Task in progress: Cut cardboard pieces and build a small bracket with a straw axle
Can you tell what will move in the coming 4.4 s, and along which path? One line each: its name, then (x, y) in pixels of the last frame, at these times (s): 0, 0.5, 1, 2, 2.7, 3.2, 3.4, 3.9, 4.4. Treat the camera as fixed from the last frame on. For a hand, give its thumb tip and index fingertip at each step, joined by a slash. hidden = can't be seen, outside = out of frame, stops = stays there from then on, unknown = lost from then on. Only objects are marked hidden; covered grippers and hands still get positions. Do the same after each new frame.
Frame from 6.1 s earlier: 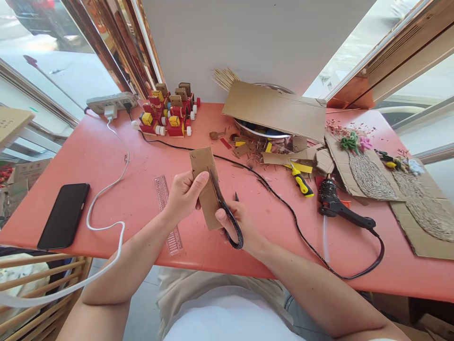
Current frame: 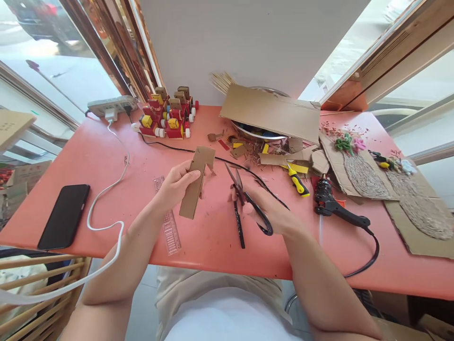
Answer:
rectangular brown cardboard strip: (194, 186) (197, 197) (197, 203) (194, 202) (191, 170) (195, 169) (216, 178) (207, 173) (199, 167)
black-handled scissors: (242, 193) (239, 202) (236, 201) (229, 197) (253, 175) (255, 179) (255, 178) (254, 175) (255, 174)
left hand: (206, 173)/(200, 176) (224, 188)/(211, 198) (230, 194)/(218, 205) (223, 195)/(215, 202) (182, 147)/(189, 145) (189, 154)/(189, 151) (210, 172)/(201, 170) (216, 174)/(209, 171) (209, 170)/(199, 164)
right hand: (242, 208)/(238, 206) (224, 214)/(245, 213) (233, 221)/(223, 211) (214, 205)/(236, 212) (252, 179)/(260, 183) (204, 180)/(212, 185) (226, 160)/(234, 173) (258, 175)/(259, 176) (262, 184)/(263, 182)

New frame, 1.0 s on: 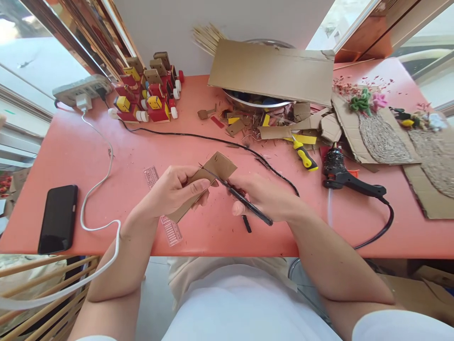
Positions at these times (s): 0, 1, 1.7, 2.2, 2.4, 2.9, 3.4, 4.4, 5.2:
rectangular brown cardboard strip: (188, 194) (186, 193) (181, 157) (185, 155) (209, 163) (198, 158) (187, 152) (186, 153) (185, 155)
black-handled scissors: (231, 189) (226, 183) (253, 154) (254, 159) (254, 157) (254, 154) (254, 152) (218, 175) (217, 173)
left hand: (224, 181)/(214, 193) (218, 182)/(211, 190) (166, 132)/(175, 127) (174, 139)/(174, 135) (200, 157)/(191, 155) (207, 159)/(202, 155) (198, 155)/(189, 149) (196, 155)/(190, 153) (199, 157)/(190, 155)
right hand: (229, 213)/(222, 198) (211, 192)/(236, 197) (252, 158)/(261, 162) (195, 166)/(206, 171) (218, 140)/(230, 154) (258, 153)/(260, 154) (263, 162)/(265, 160) (215, 190)/(223, 182) (210, 188)/(225, 182)

